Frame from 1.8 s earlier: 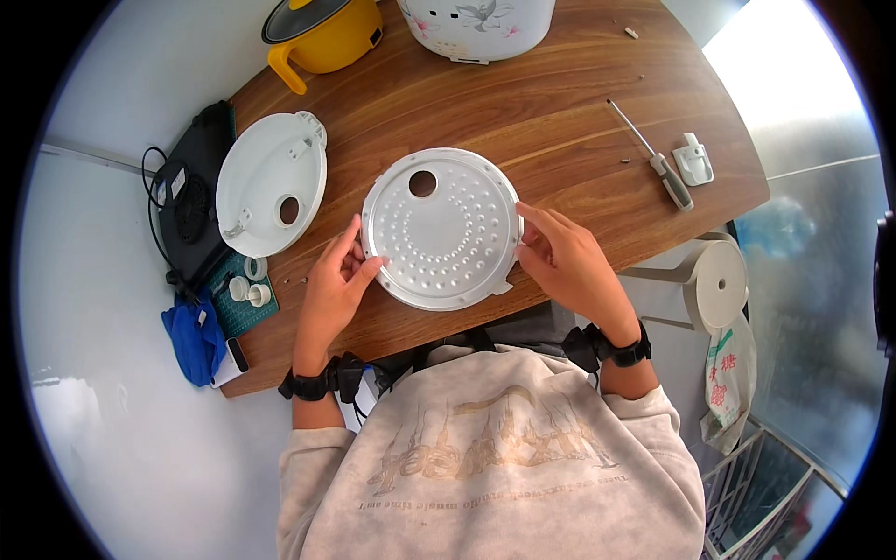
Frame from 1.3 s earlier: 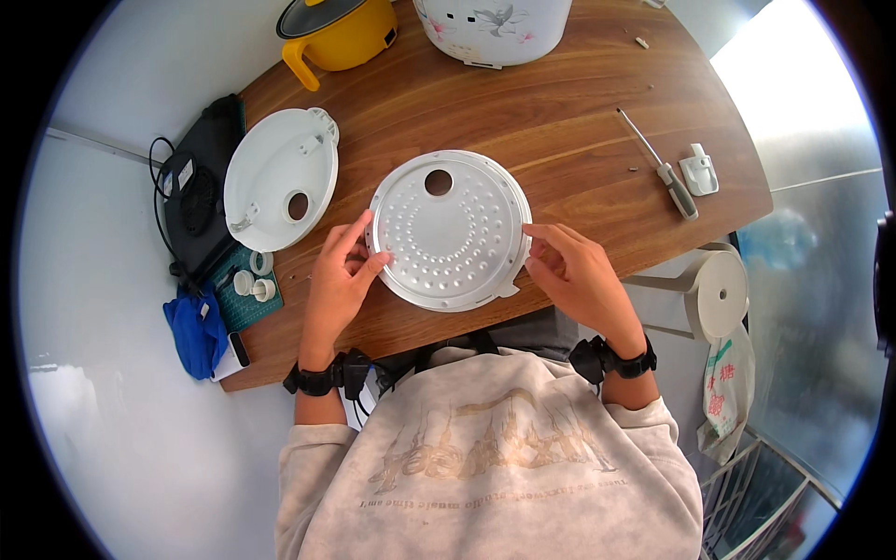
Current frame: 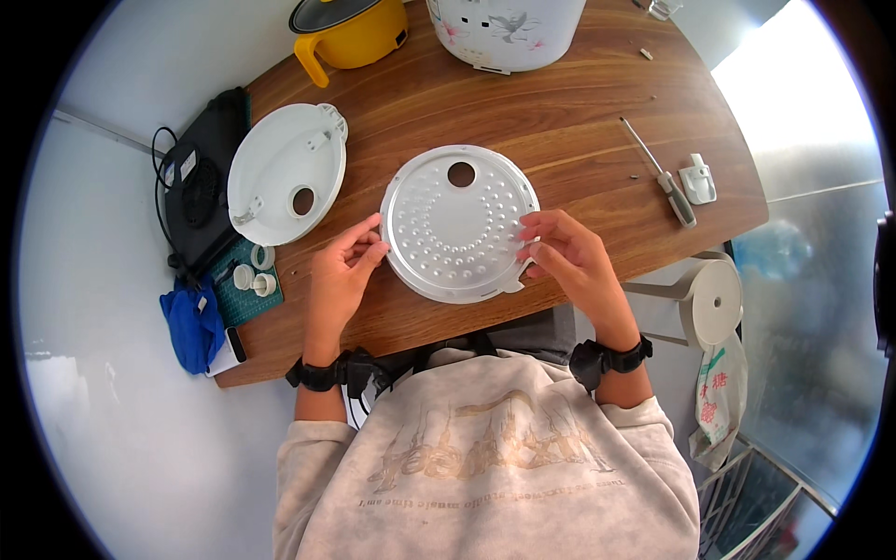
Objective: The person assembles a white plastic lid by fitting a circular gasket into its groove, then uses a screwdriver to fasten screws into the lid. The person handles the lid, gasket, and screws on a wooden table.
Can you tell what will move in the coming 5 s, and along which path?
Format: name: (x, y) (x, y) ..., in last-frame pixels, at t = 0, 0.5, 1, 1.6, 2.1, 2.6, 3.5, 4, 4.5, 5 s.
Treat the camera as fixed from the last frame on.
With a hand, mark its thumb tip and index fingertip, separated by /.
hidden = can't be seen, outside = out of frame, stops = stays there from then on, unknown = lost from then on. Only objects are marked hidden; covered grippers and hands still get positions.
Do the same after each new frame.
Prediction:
round dimpled metal plate with gasket: (458, 221) (463, 220) (491, 212) (484, 203) (472, 180) (475, 166) (478, 183) stops
white plastic lid frame with hinge tabs: (459, 225) (461, 224) (489, 217) (485, 208) (468, 185) stops
left hand: (384, 246)/(377, 216) (391, 243)/(384, 218) (437, 281)/(444, 264) (418, 179)/(418, 158) (404, 177)/(402, 158) (393, 166)/(392, 134) (398, 172)/(408, 160) (408, 178)/(407, 151) stops
right hand: (534, 247)/(525, 221) (522, 253)/(523, 215) (557, 204)/(563, 176) (536, 232)/(552, 191) (532, 188)/(541, 158) (545, 175)/(555, 144) (541, 219)/(553, 190) (534, 206)/(549, 186) (538, 204)/(553, 180) (536, 200)/(543, 179)

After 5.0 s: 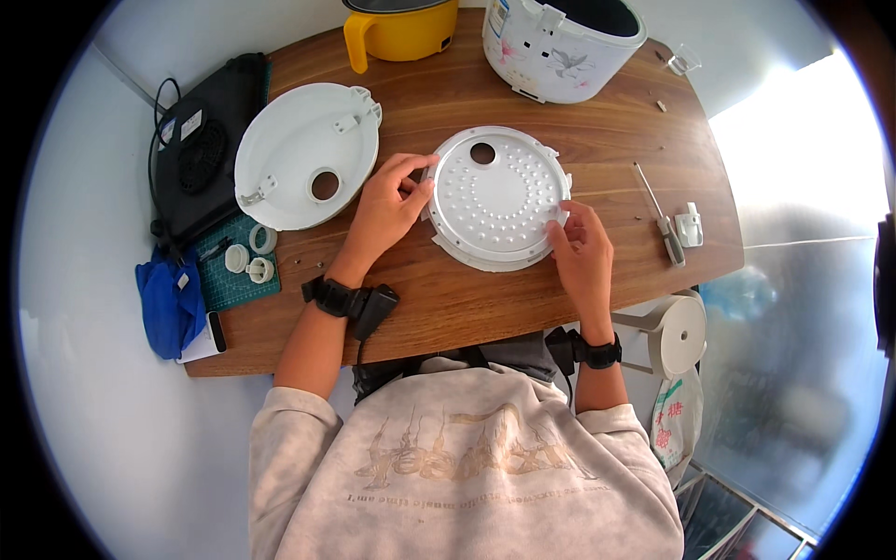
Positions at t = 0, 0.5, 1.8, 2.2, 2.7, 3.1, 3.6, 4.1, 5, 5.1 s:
round dimpled metal plate with gasket: (498, 195) (497, 194) (503, 222) (499, 223) (486, 219) (473, 193) (475, 192) (474, 186) (486, 178) (487, 177)
white plastic lid frame with hinge tabs: (497, 199) (497, 199) (501, 225) (495, 228) (487, 226) (476, 201) stops
left hand: (431, 183)/(437, 160) (429, 185)/(433, 168) (438, 201)/(423, 188) (437, 190)/(434, 161) (431, 231)/(407, 231) (413, 185)/(401, 173) (414, 187)/(406, 161) (397, 168)/(392, 156) (414, 192)/(416, 166) (414, 192)/(417, 167)
right hand: (550, 225)/(559, 207) (546, 225)/(557, 203) (562, 228)/(574, 208) (566, 252)/(566, 258) (541, 198)/(548, 180) (533, 165)/(540, 157) (533, 170)/(534, 149) (540, 151)/(537, 137) (546, 165)/(538, 132) (547, 160)/(540, 130)

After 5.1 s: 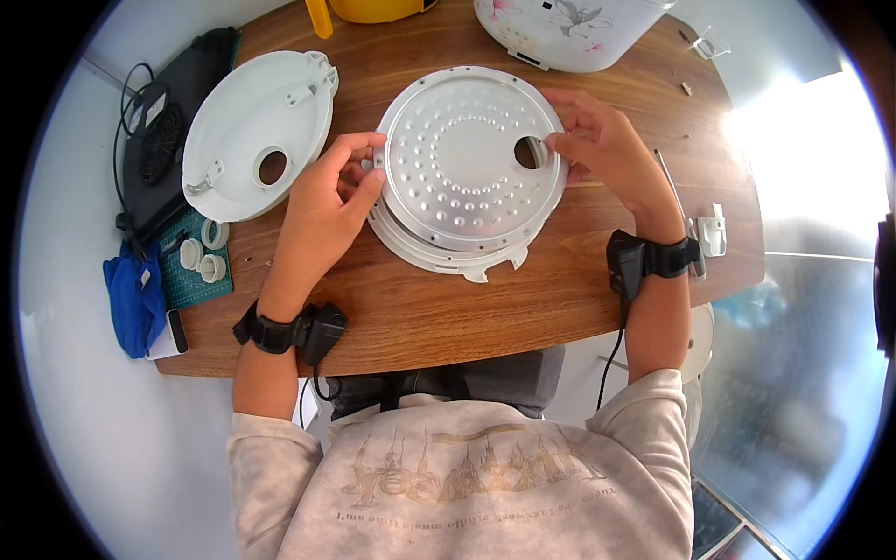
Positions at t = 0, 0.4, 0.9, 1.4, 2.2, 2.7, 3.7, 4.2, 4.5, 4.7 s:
round dimpled metal plate with gasket: (470, 157) (468, 161) (465, 168) (461, 171) (457, 176) (458, 182) (456, 184) (458, 195) (455, 191) (447, 184)
white plastic lid frame with hinge tabs: (459, 186) (459, 186) (459, 186) (456, 188) (456, 189) (458, 192) (457, 193) (455, 204) stops
left hand: (378, 176)/(383, 145) (386, 184)/(388, 163) (386, 192)/(387, 175) (381, 194)/(382, 178) (378, 202)/(380, 173) (399, 222)/(388, 183) (414, 253)/(379, 190) (406, 244)/(386, 152) (379, 193)/(373, 143) (345, 170)/(340, 113)
right hand: (548, 138)/(541, 102) (546, 132)/(536, 104) (543, 135)/(532, 105) (536, 142)/(527, 109) (529, 149)/(526, 117) (535, 159)/(529, 122) (528, 158)/(523, 120) (534, 151)/(537, 141) (535, 142)/(525, 134) (556, 132)/(532, 126)

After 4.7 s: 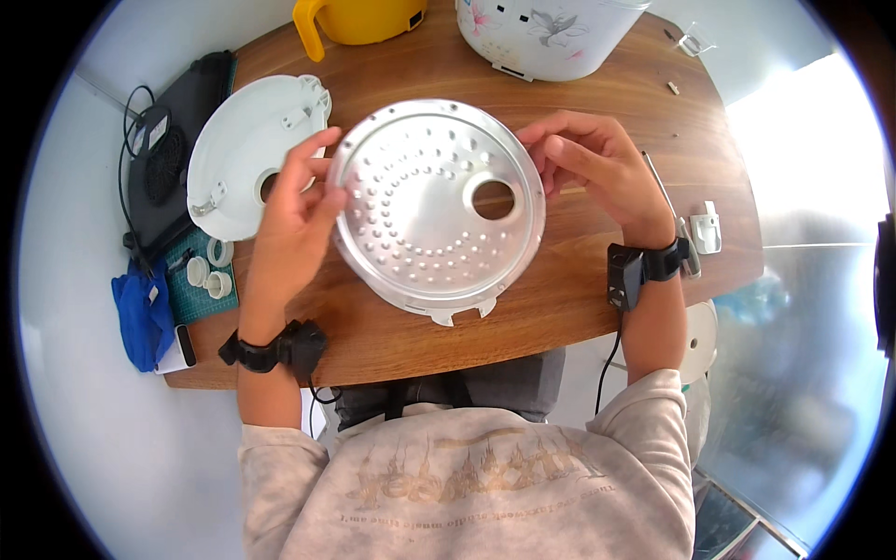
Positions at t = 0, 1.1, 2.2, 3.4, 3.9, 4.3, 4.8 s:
round dimpled metal plate with gasket: (437, 199) (431, 186) (442, 219) (437, 216) (437, 216) (436, 217) (440, 207)
left hand: (340, 189)/(334, 134) (336, 184)/(338, 133) (374, 208)/(371, 177) (416, 310)/(426, 284) (418, 306)/(409, 285) (414, 308)/(409, 288) (404, 300)/(404, 283)
right hand: (538, 142)/(515, 138) (513, 146)/(499, 140) (506, 175)/(503, 152) (504, 219)/(494, 194) (506, 183)/(511, 155) (510, 181)/(514, 157) (518, 178)/(521, 151)

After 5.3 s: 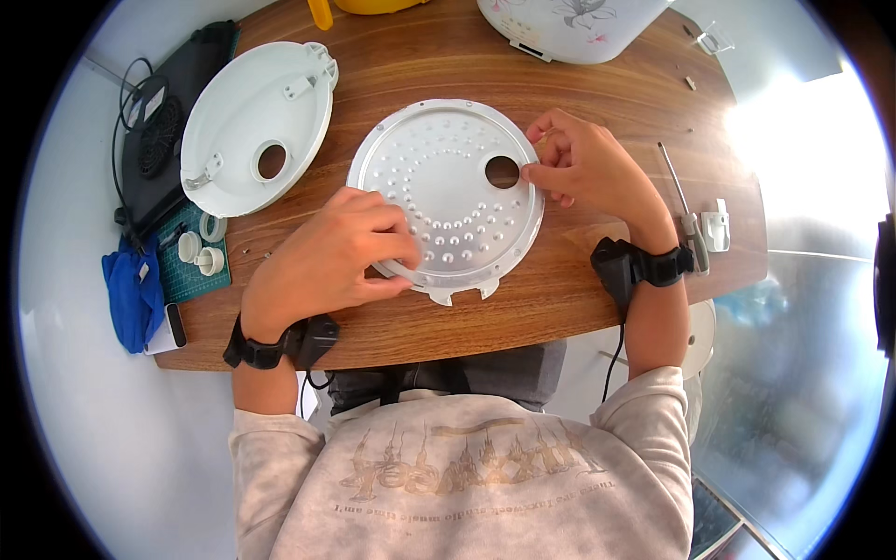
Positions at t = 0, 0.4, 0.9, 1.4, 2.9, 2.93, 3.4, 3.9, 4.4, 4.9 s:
round dimpled metal plate with gasket: (445, 192) (445, 191) (443, 195) (443, 197) (463, 235) (464, 238) (466, 240) (467, 238) (465, 242) (464, 245)
white plastic lid frame with hinge tabs: (445, 202) (445, 202) (445, 202) (441, 201) (460, 240) (461, 243) stops
left hand: (403, 284)/(404, 268) (385, 277)/(399, 265) (390, 281)/(403, 266) (400, 279)/(422, 229) (426, 206)/(424, 163) (426, 207)/(424, 168) (421, 190)/(423, 169) (418, 188)/(430, 161) (416, 189)/(432, 166) (419, 189)/(437, 158)
right hand: (527, 174)/(534, 147) (524, 181)/(537, 155) (522, 187)/(538, 157) (521, 192)/(512, 127) (551, 209)/(564, 198) (551, 212)/(565, 203) (546, 210)/(559, 203) (545, 204)/(554, 199) (545, 215)/(558, 203) (547, 214)/(551, 197)

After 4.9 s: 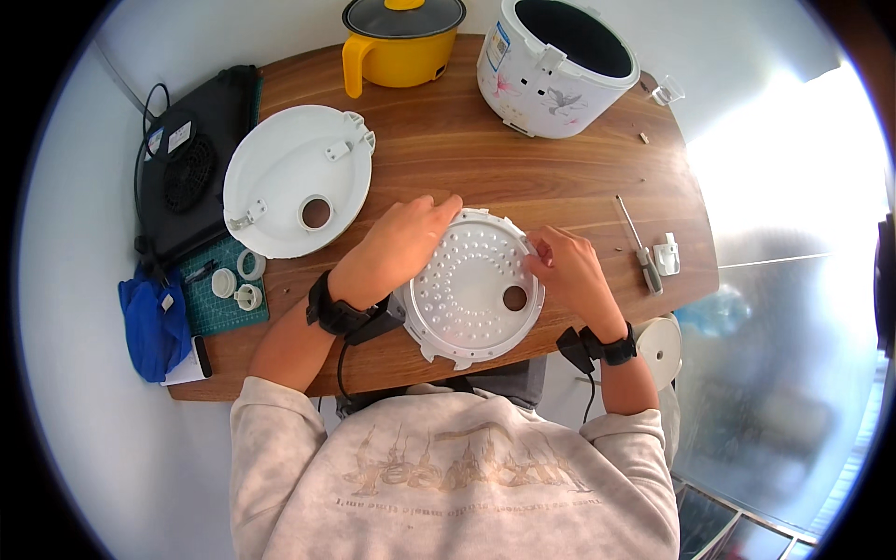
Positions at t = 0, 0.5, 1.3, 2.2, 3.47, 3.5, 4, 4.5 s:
small metal screw: (619, 249) (619, 249) (616, 248) (597, 255) hidden hidden (594, 238) (594, 238)
left hand: (434, 242)/(448, 217) (430, 288)/(442, 230) (431, 323)/(442, 231) (429, 323)/(441, 230) (434, 322)/(445, 228) (437, 322)/(446, 230) (296, 308)/(288, 292) (298, 278)/(275, 240)
right hand: (532, 259)/(534, 246) (531, 256)/(528, 240) (619, 248)/(618, 241) (597, 258)/(599, 250) (602, 240)/(606, 228) (602, 242)/(605, 230) (571, 274)/(571, 258) (555, 302)/(556, 279)

